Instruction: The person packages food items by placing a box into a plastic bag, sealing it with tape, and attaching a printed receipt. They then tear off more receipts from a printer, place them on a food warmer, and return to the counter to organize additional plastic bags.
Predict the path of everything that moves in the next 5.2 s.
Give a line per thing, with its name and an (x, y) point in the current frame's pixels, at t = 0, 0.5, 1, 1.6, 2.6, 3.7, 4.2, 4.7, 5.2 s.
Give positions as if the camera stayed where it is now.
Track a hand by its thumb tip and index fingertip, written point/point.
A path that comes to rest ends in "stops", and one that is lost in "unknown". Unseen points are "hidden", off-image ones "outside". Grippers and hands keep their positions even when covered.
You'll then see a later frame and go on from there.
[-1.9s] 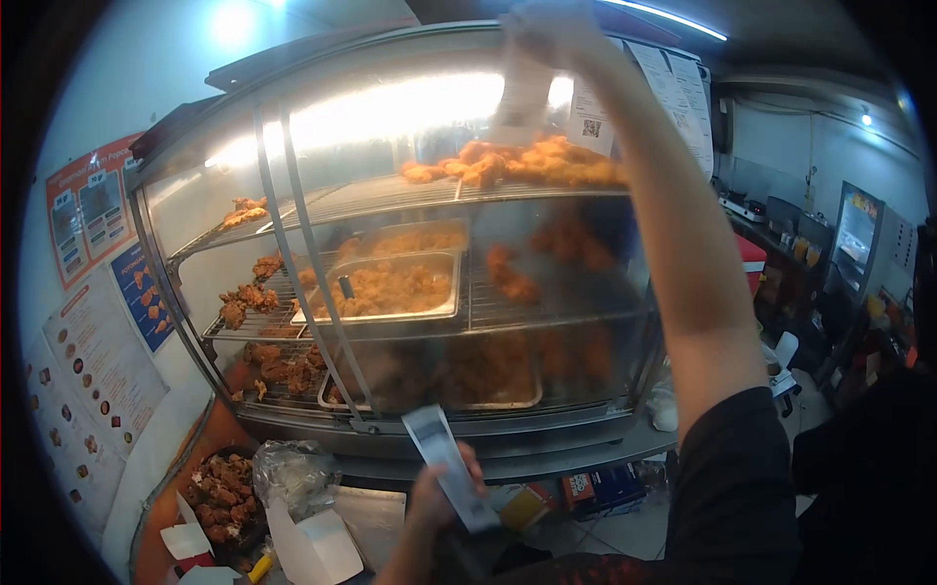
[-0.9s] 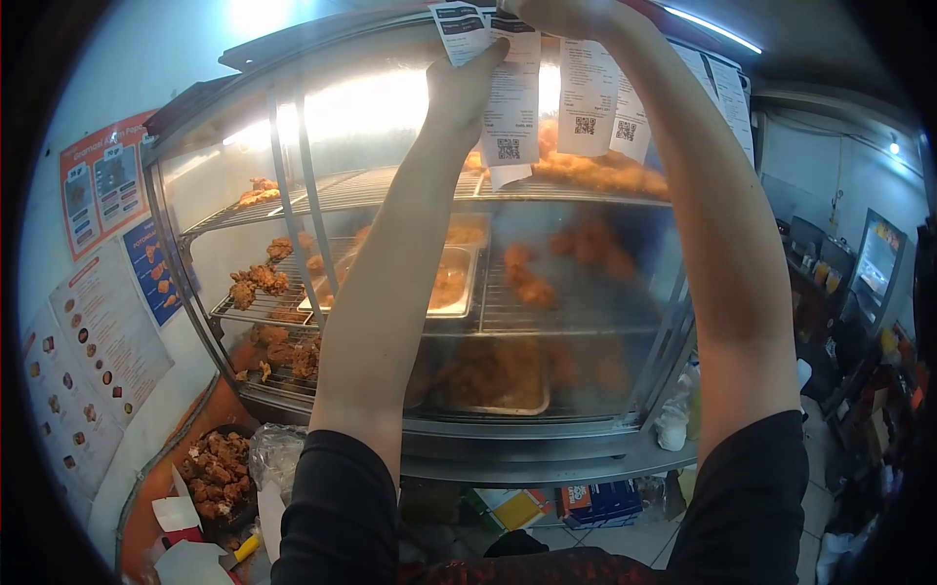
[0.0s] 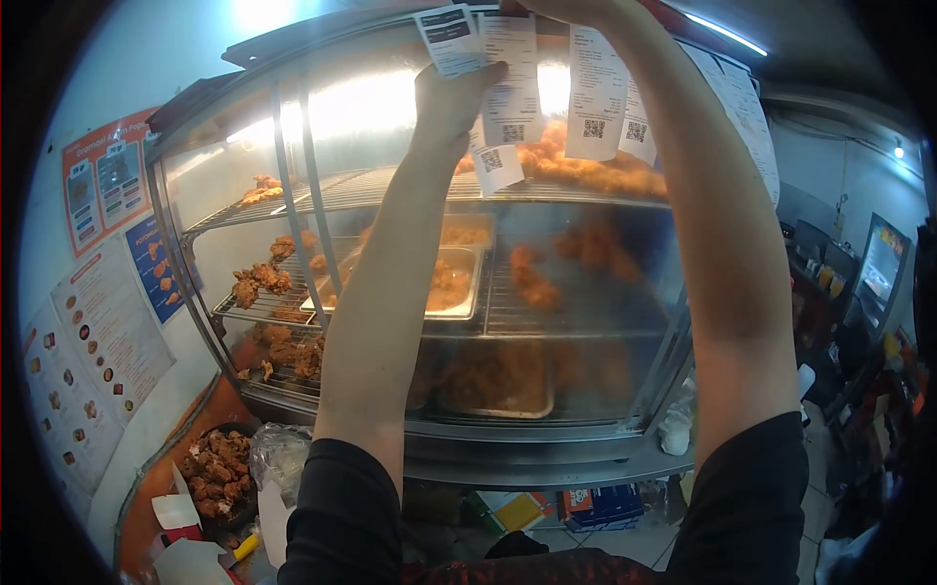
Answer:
printed receipt with black header: (511, 80) (450, 57) (532, 81) (537, 63) (540, 72) hidden hidden hidden hidden
printed receipt with black header: (471, 97) (359, 102) (447, 66) (448, 63) (472, 71) hidden hidden hidden hidden
left hand: (504, 71)/(495, 60) (331, 23)/(353, 23) (535, 46)/(534, 44) outside outside outside unknown
right hand: outside/(516, 5) (475, 21)/(484, 16) outside (535, 5)/(546, 13) outside outside unknown

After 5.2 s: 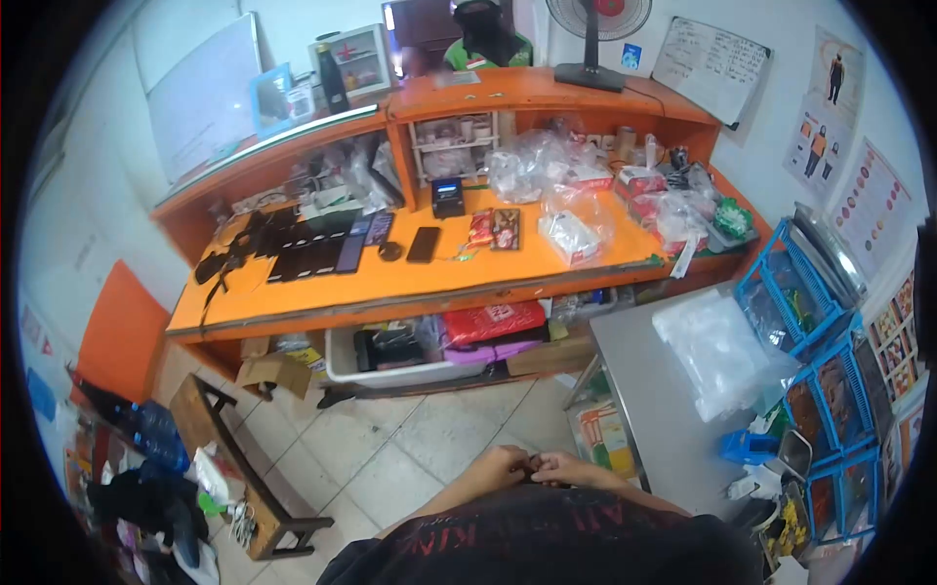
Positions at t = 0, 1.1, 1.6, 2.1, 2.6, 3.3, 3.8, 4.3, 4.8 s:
black cloth: (530, 468) (569, 294) (565, 286) (561, 279) (557, 272) (588, 269) (584, 267) (567, 245) (566, 252)
red and white food box in a clear bag: (641, 190) (641, 190) (641, 190) (641, 190) (641, 190) (636, 186) (634, 180) (602, 84) (513, 59)
left hand: (522, 473)/(532, 466) (557, 284)/(560, 283) (556, 276)/(553, 276) (552, 280)/(553, 279) (547, 283)/(551, 286) (568, 268)/(579, 269) (566, 267)/(576, 266) (541, 251)/(557, 256) (537, 246)/(544, 254)
right hand: (533, 477)/(531, 475) (569, 307)/(568, 307) (563, 281)/(558, 282) (566, 310)/(568, 311) (553, 287)/(561, 289) (650, 178)/(656, 175) (645, 158)/(647, 159) (600, 35)/(606, 39) (510, 31)/(512, 30)

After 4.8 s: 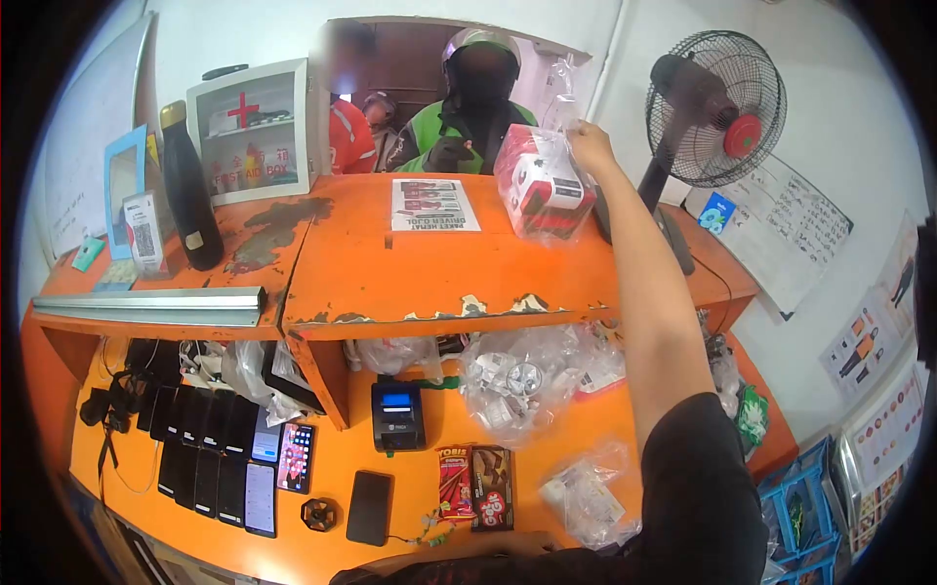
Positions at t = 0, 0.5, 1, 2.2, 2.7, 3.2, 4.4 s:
black cloth: (595, 567) (591, 571) (586, 575) (660, 572) outside (533, 552) (373, 342)
left hand: (558, 565)/(564, 568) (569, 580)/(577, 580) (576, 580)/(584, 575) outside outside/(656, 555) (537, 544)/(535, 529) (374, 450)/(371, 448)
right hand: (563, 133)/(561, 129) (634, 492)/(620, 485) outside/(571, 573) (734, 553)/(723, 548) (732, 556)/(719, 552) (569, 584)/(548, 524) (393, 324)/(390, 308)

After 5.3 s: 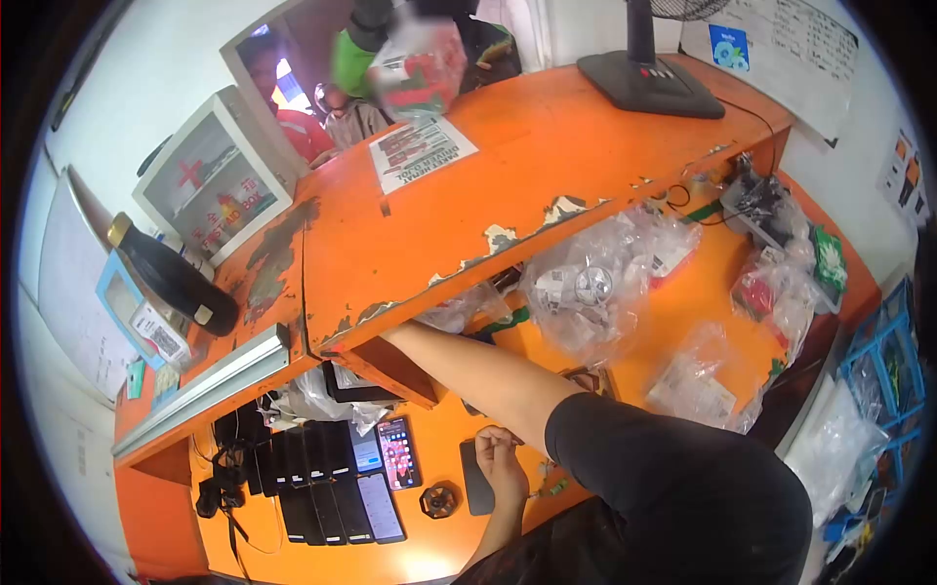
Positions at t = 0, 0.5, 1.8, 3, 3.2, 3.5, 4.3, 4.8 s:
blue tape dispenser: hidden hidden hidden hidden hidden (846, 535) (845, 504) (845, 504)
left hand: (503, 434)/(503, 435) (511, 437)/(509, 439) (732, 505)/(732, 511) (858, 516)/(851, 516) (855, 514)/(847, 512) unknown
right hand: (356, 275)/(354, 265) (358, 289)/(358, 278) (670, 560)/(669, 561) unknown

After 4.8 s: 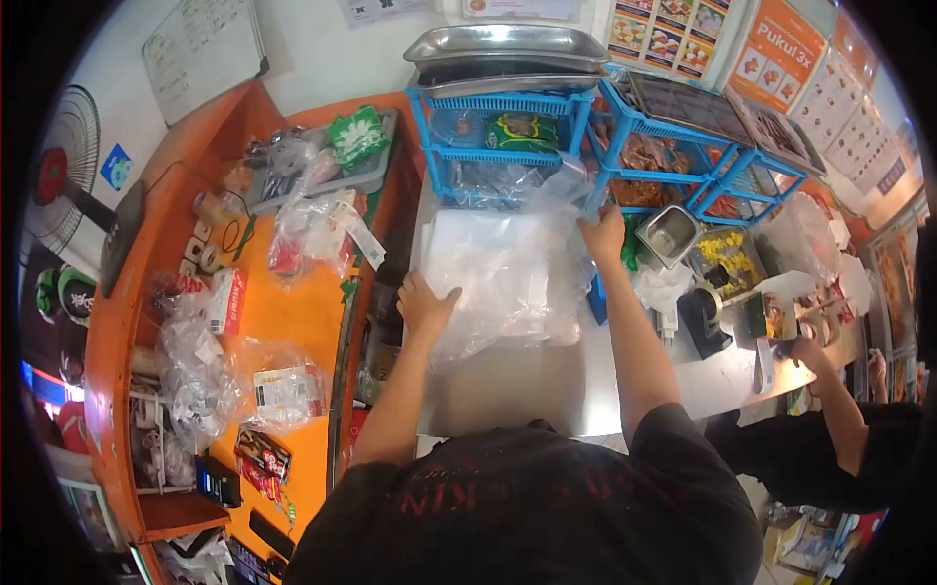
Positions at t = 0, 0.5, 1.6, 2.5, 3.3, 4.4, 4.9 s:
stack of clear plastic bags: (501, 281) (505, 281) (464, 244) (495, 276) (486, 270) stops
clear plastic wrapper: (556, 212) (535, 193) (468, 324) (556, 230) (427, 377) (215, 378) (189, 365)
clear bag of crumpled paper: (198, 373) (198, 373) (198, 373) (198, 373) (198, 373) (194, 388) (182, 389)
left hand: (461, 294)/(419, 274) (459, 281)/(450, 276) (419, 278)/(420, 268) (443, 286)/(437, 283) (406, 412)/(392, 390) (206, 398)/(193, 397) (186, 374)/(182, 363)
right hand: (579, 218)/(595, 212) (570, 199)/(565, 200) (485, 337)/(481, 307) (590, 221)/(591, 216) (406, 388)/(412, 383) (175, 342)/(173, 338) (164, 332)/(157, 327)

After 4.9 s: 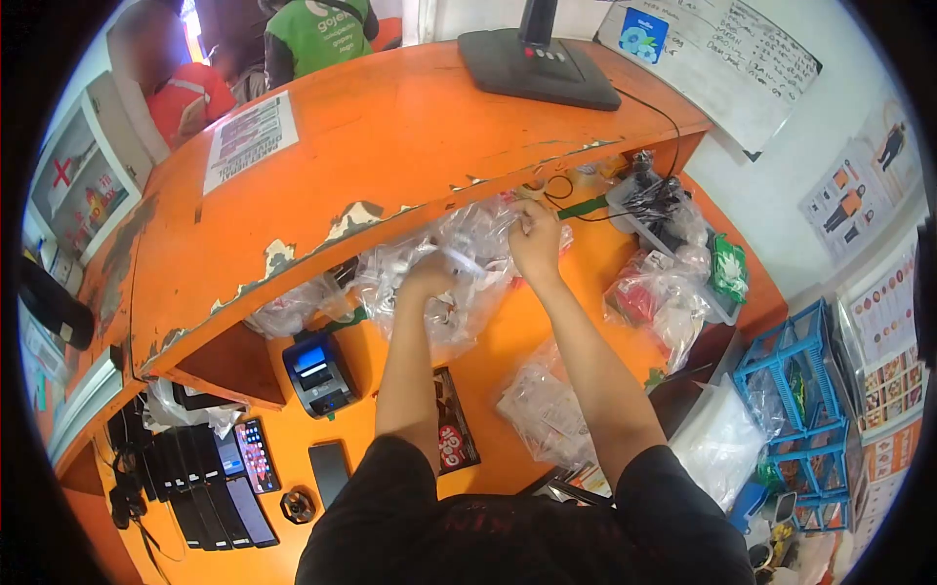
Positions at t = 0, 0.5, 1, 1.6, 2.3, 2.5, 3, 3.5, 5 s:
blue tape dispenser: (748, 505) (748, 505) (748, 505) (748, 505) (748, 505) (748, 505) (748, 519) (731, 565) (665, 527)
clear plastic wrapper: (460, 263) (409, 298) hidden hidden hidden hidden hidden hidden hidden
clear bag of crumpled paper: (435, 281) (439, 281) (434, 272) (459, 273) (548, 326) stops
green plastic bag: (764, 479) (764, 479) (764, 479) (764, 479) (764, 479) (764, 479) (764, 479) (766, 501) (781, 469)
left hand: (465, 278)/(460, 255) (407, 277)/(397, 271) (430, 253)/(416, 236) (454, 289)/(449, 276) (770, 511)/(773, 505) (770, 475)/(776, 473) (767, 471)/(773, 463) (755, 503)/(761, 494) (743, 473)/(737, 469)
right hand: (516, 226)/(510, 207) (495, 216)/(491, 210) (506, 204)/(503, 202) (736, 491)/(716, 491) unknown

